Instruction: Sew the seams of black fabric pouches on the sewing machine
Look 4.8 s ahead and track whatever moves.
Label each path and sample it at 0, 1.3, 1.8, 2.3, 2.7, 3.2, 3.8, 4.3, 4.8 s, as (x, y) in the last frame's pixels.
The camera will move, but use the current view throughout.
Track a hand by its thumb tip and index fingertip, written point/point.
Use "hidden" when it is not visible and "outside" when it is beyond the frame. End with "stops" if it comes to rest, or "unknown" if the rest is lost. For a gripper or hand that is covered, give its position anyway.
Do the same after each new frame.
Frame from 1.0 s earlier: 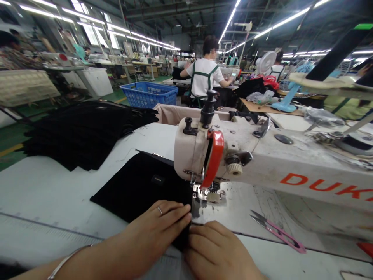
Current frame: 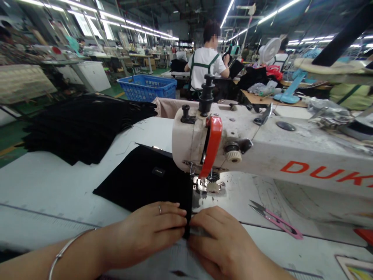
black fabric pouch: (150, 185) (157, 151) (157, 149) (124, 216) (130, 224) (150, 232) (154, 233) (145, 236) (141, 238)
left hand: (175, 238)/(187, 238) (188, 180)/(191, 177) unknown
right hand: (194, 241)/(190, 248) (193, 223)/(189, 195) (192, 224)/(187, 196) (194, 222)/(187, 196) (194, 224)/(186, 197) (191, 224)/(180, 205) (195, 232)/(183, 220) (181, 234)/(192, 199) outside

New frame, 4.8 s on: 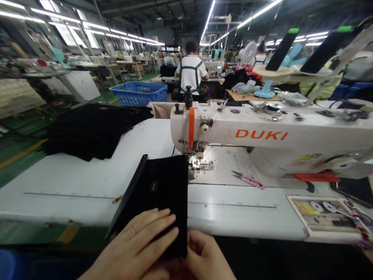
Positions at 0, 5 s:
right hand: (170, 248)/(179, 254) (207, 160)/(205, 161)

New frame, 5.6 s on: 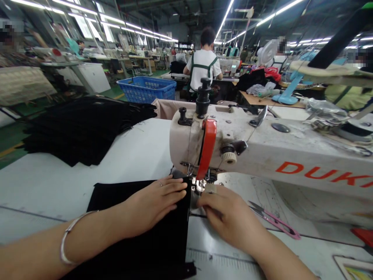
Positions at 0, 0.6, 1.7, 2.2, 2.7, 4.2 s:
black fabric pouch: (143, 232) (138, 226) (151, 176) (152, 171) (155, 167) (153, 161)
left hand: (174, 208)/(188, 198) (177, 277)/(189, 249) (183, 213)/(190, 201) (176, 197)/(189, 194) (186, 199)/(190, 200) (187, 181)/(190, 187)
right hand: (209, 206)/(199, 209) (204, 269)/outside (204, 210)/(185, 196) (207, 201)/(195, 194) (199, 200)/(195, 200) (202, 196)/(196, 198)

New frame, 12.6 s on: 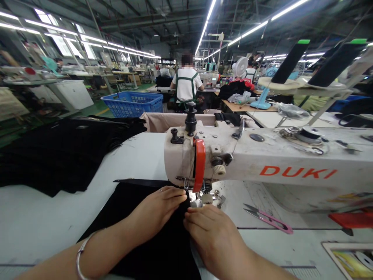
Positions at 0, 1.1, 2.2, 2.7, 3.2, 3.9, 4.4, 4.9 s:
black fabric pouch: (149, 233) (143, 223) (144, 224) (144, 224) (145, 216) (148, 182) (148, 168) (148, 168)
right hand: (191, 228)/(178, 225) (217, 239)/(193, 234) outside outside unknown

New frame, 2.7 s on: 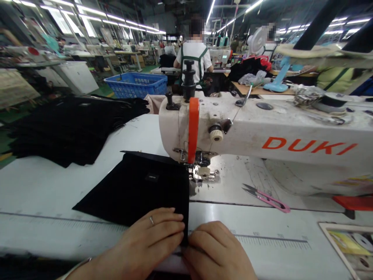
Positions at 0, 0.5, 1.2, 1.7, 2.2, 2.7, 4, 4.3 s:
black fabric pouch: (145, 193) (146, 187) (148, 158) (149, 146) (149, 146) (137, 216) (149, 228) (149, 228)
left hand: (166, 244)/(185, 239) (171, 235)/(185, 238) unknown

